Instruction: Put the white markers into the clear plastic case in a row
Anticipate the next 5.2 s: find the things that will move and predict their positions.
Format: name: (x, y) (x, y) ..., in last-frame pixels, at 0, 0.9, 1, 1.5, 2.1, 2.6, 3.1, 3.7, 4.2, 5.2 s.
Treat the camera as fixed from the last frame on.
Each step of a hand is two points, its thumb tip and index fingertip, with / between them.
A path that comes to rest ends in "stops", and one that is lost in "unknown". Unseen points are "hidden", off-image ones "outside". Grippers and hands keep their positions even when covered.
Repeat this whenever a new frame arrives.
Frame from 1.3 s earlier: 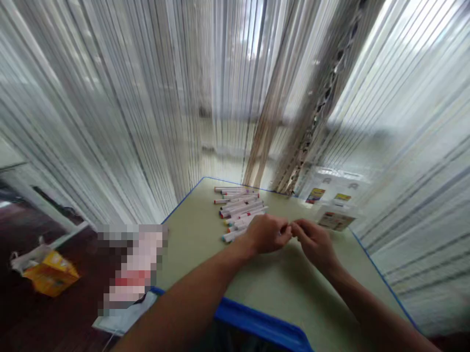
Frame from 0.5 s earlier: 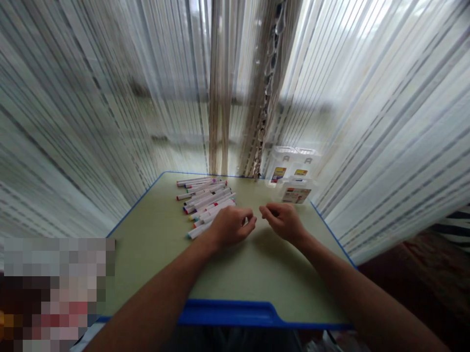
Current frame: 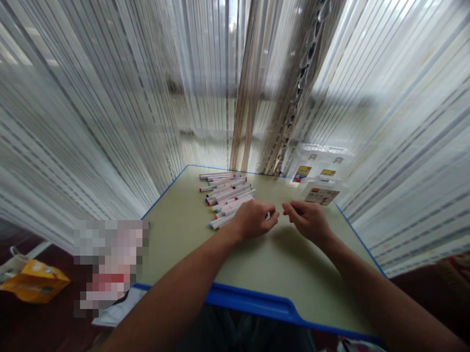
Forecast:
clear plastic hinged case with label: (320, 195) (320, 195) (320, 195) (320, 195) (320, 195) (314, 189) (285, 204) (283, 209) (280, 208) (286, 210)
left hand: (277, 216)/(270, 223) (278, 215)/(272, 223) (279, 214)/(271, 223) (277, 214)/(271, 223) (274, 214)/(268, 224) (273, 196)/(270, 201) (267, 182)/(267, 188) (265, 187)/(262, 196) (261, 185)/(260, 188) (271, 194)/(273, 193)
right hand: (283, 205)/(286, 219) (284, 204)/(288, 219) (285, 203)/(288, 218) (337, 183)/(334, 179) (337, 190)/(347, 176) (327, 186)/(329, 183) (302, 193)/(297, 190) (310, 190)/(297, 200) (298, 200)/(297, 199) (312, 194)/(300, 186)

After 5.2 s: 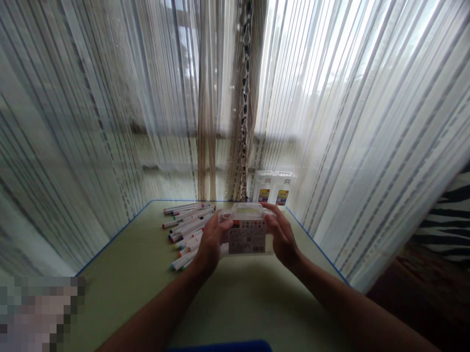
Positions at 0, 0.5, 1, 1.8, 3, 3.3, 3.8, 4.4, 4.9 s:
clear plastic hinged case with label: (247, 232) (246, 236) (246, 236) (247, 242) (244, 222) (246, 226) (246, 227) (233, 211) (245, 207)
left hand: (232, 218)/(235, 217) (226, 220)/(231, 220) (222, 219)/(230, 223) (221, 223)/(225, 232) (263, 259)/(226, 197) (262, 260)/(239, 201) (235, 236)/(222, 194) (202, 212)/(202, 194) (212, 222)/(198, 192)
right hand: (267, 213)/(258, 207) (271, 226)/(262, 221) (273, 222)/(262, 225) (274, 221)/(263, 228) (268, 236)/(254, 213) (269, 243)/(250, 204) (282, 227)/(261, 198) (267, 218)/(263, 199) (280, 212)/(277, 195)

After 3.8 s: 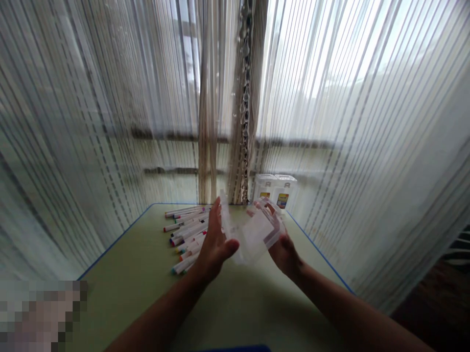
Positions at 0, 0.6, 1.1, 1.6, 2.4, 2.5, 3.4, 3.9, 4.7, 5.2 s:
clear plastic hinged case with label: (248, 233) (233, 217) (244, 214) (258, 225) (280, 281) (277, 283) (274, 283) (268, 282) (273, 291) (273, 291)
left hand: (237, 242)/(224, 199) (204, 217)/(204, 199) (214, 227)/(200, 197) (224, 216)/(220, 204) (241, 258)/(248, 248) (240, 257)/(246, 249) (281, 290)/(261, 254) (280, 291)/(258, 254) (200, 212)/(197, 206) (202, 208)/(200, 205)
right hand: (284, 232)/(262, 202) (268, 223)/(264, 204) (282, 217)/(278, 200) (295, 212)/(282, 199) (312, 253)/(297, 239) (307, 255)/(293, 243) (276, 284)/(267, 252) (274, 286)/(267, 254) (247, 228)/(243, 223) (255, 229)/(250, 229)

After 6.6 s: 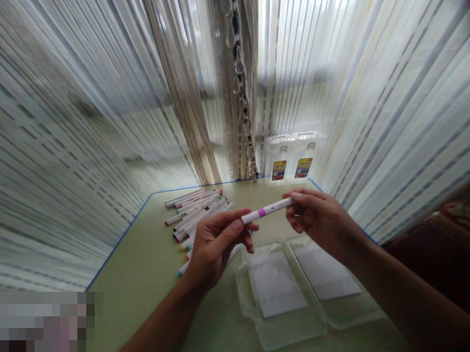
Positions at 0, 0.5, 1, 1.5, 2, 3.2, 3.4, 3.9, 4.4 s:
left hand: (244, 224)/(251, 211) (247, 228)/(253, 219) (248, 230)/(252, 216) (245, 226)/(251, 224) stops

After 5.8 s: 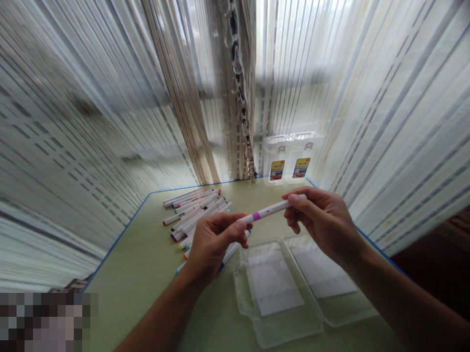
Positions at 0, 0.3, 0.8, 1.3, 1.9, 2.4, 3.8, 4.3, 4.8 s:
white marker with purple band: (267, 211) (267, 211) (265, 213) (264, 214) (260, 219) (264, 229) (254, 223) stops
left hand: (249, 224)/(250, 219) (248, 221)/(247, 220) (250, 224)/(249, 222) (248, 221)/(250, 222) (253, 224)/(252, 220) (263, 234)/(262, 229) (238, 218)/(244, 219) (236, 217)/(240, 220) (236, 216)/(239, 218)
right hand: (287, 196)/(284, 200) (286, 199)/(283, 203) (283, 202)/(280, 206) (280, 205)/(277, 210) (270, 219)/(268, 217) (259, 239)/(263, 234) (274, 225)/(262, 220) (283, 237)/(264, 221) (281, 245)/(264, 222)

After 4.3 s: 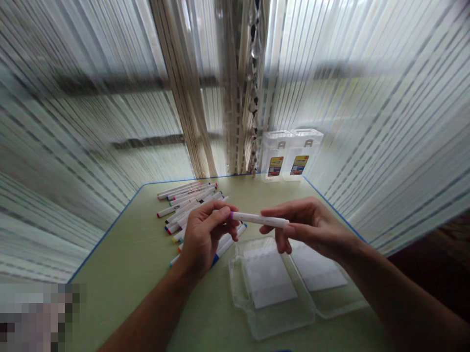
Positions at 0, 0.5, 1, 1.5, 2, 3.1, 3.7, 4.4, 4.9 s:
white marker with purple band: (252, 218) (251, 218) (253, 205) (260, 200) (261, 201) (266, 216) (272, 217) (258, 212) (246, 207)
left hand: (234, 210)/(238, 213) (233, 209)/(237, 211) (235, 205)/(237, 206) (230, 211)/(240, 199) (232, 209)/(243, 199) (253, 222)/(251, 217) (258, 229)/(261, 219) (234, 209)/(240, 206) (224, 203)/(227, 201)
right hand: (282, 231)/(262, 215) (279, 239)/(262, 216) (280, 207)/(275, 198) (289, 194)/(284, 189) (289, 192)/(283, 190) (262, 219)/(269, 217) (258, 224)/(270, 220) (262, 218)/(260, 214) (269, 213)/(261, 206)

